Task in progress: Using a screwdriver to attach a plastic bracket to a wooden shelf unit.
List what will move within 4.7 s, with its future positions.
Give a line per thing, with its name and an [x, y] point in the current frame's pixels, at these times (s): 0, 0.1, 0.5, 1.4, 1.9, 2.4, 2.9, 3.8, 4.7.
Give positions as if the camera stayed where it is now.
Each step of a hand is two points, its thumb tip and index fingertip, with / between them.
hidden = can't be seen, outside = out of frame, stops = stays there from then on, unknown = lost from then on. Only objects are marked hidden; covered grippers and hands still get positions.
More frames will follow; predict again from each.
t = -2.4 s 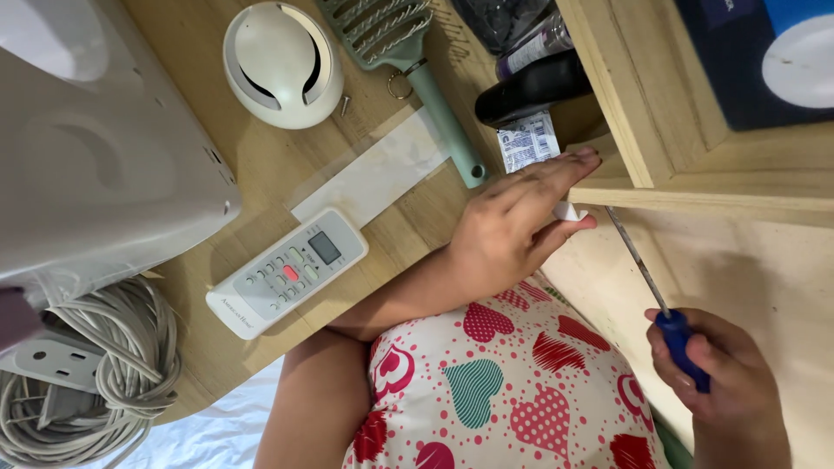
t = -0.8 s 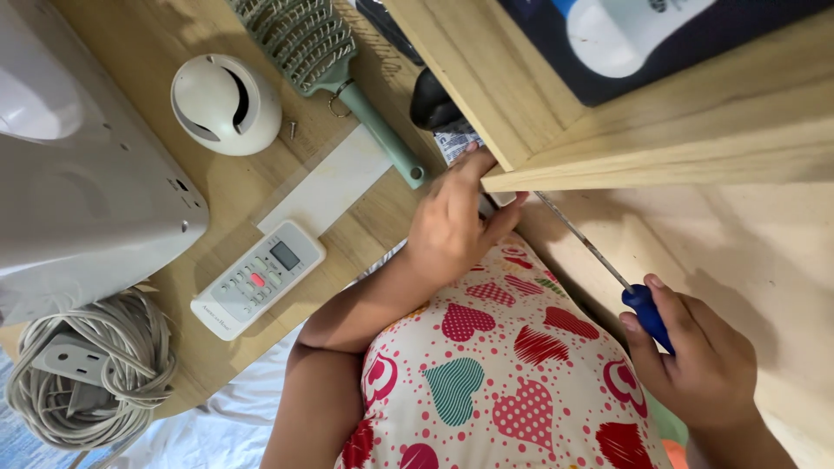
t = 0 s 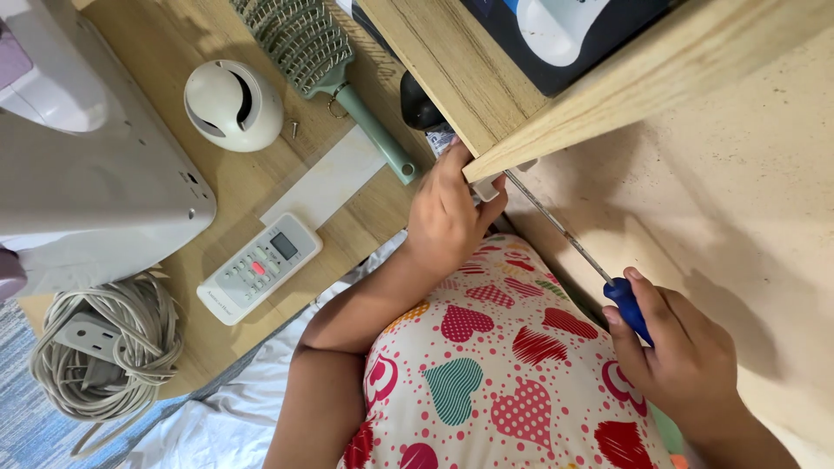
blue-handled screwdriver: [610, 281] [610, 281] [608, 283] [598, 290] [600, 291] [597, 292] [603, 289] [606, 285] [598, 294]
left hand: [500, 176]/[460, 143] [501, 179]/[461, 142] [500, 179]/[465, 142] [509, 198]/[463, 142] [506, 204]/[465, 152] [506, 200]/[464, 149] [510, 208]/[461, 147] [506, 204]/[465, 152] [472, 200]/[465, 153]
right hand: [610, 307]/[631, 269] [609, 309]/[630, 269] [608, 308]/[631, 268] [605, 309]/[626, 274] [603, 323]/[623, 280] [627, 324]/[596, 289] [602, 314]/[633, 280] [606, 326]/[620, 274] [597, 332]/[606, 277]

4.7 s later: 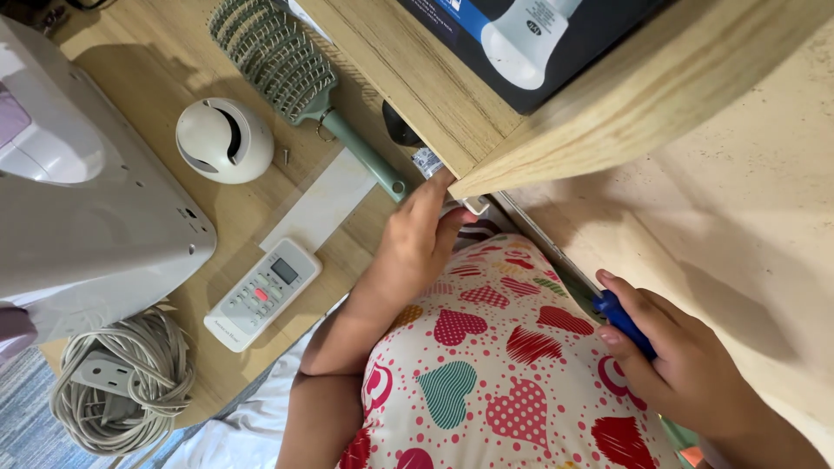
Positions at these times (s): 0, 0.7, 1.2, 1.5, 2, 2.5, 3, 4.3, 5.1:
blue-handled screwdriver: [597, 294] [584, 293] [585, 292] [609, 276] [593, 280] [608, 279] [631, 229] [662, 209] [645, 199]
left hand: [464, 212]/[452, 167] [444, 201]/[451, 165] [445, 196]/[447, 168] [476, 223]/[443, 162] [487, 218]/[458, 161] [491, 219]/[461, 166] [489, 219]/[443, 154] [459, 276]/[445, 249] [504, 296]/[518, 244]
right hand: [600, 333]/[603, 277] [586, 335]/[576, 284] [589, 331]/[576, 283] [606, 316]/[609, 267] [600, 308]/[604, 279] [620, 315]/[615, 273] [578, 221]/[600, 221] [607, 214]/[618, 197] [585, 229]/[588, 204]

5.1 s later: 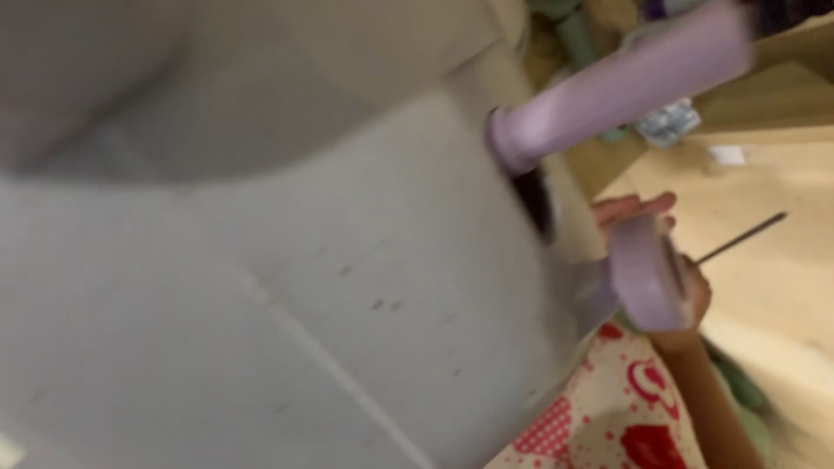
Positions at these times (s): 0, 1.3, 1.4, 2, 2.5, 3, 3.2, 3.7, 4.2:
blue-handled screwdriver: [704, 258] [383, 114] [384, 109] [475, 119] stops
white remote control: [409, 255] [409, 255] [409, 255] [375, 239] [629, 408] [781, 251] [759, 248] [728, 245] [692, 221]
left hand: [571, 307]/[594, 262] [387, 244]/[451, 233] [386, 240]/[453, 224] [451, 303]/[466, 256] [525, 374]/[546, 354] [640, 220]/[659, 198] [619, 208]/[635, 192] [602, 208]/[607, 184] [581, 204]/[603, 145]
right hand: [639, 266]/[647, 245] [382, 168]/[395, 145] [379, 165]/[392, 143] [402, 227]/[380, 166] [592, 305]/[609, 283] [784, 183]/[825, 173] [755, 187]/[794, 186] [733, 197]/[770, 204] [710, 192]/[739, 190]

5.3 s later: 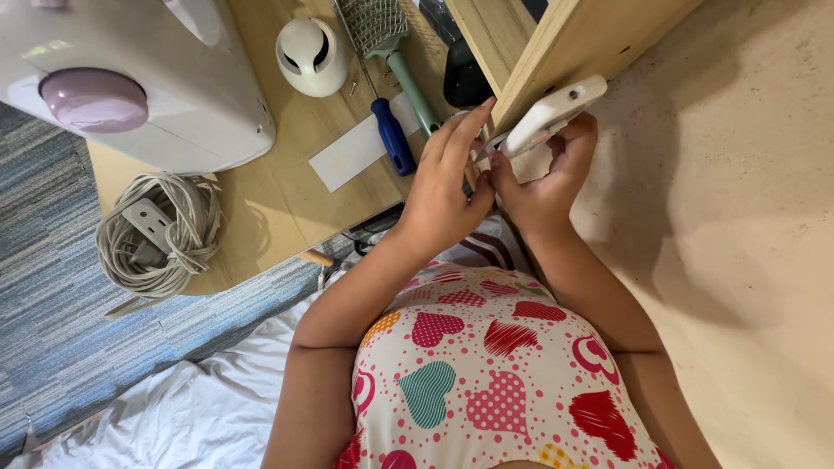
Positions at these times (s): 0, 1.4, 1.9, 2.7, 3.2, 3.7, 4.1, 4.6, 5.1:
white remote control: [550, 115] [451, 168] stops
left hand: [479, 179]/[488, 103] [452, 283]/[458, 235] [331, 320]/[419, 246] outside outside outside unknown
right hand: [496, 155]/[548, 125] [510, 231]/[511, 230] [431, 330]/[429, 301] outside outside outside outside outside outside

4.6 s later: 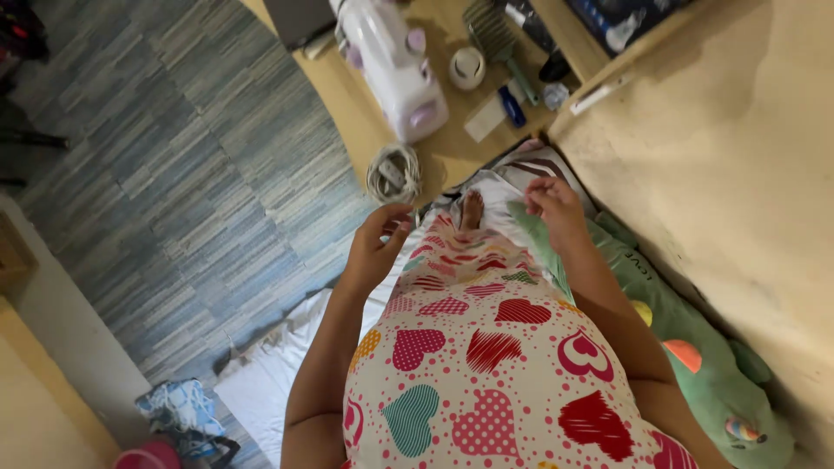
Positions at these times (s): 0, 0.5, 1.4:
left hand: [412, 227]/[413, 212] [376, 130]/[380, 112] [299, 80]/[306, 68]
right hand: [532, 195]/[530, 185] [447, 144]/[444, 132] [419, 103]/[420, 94]

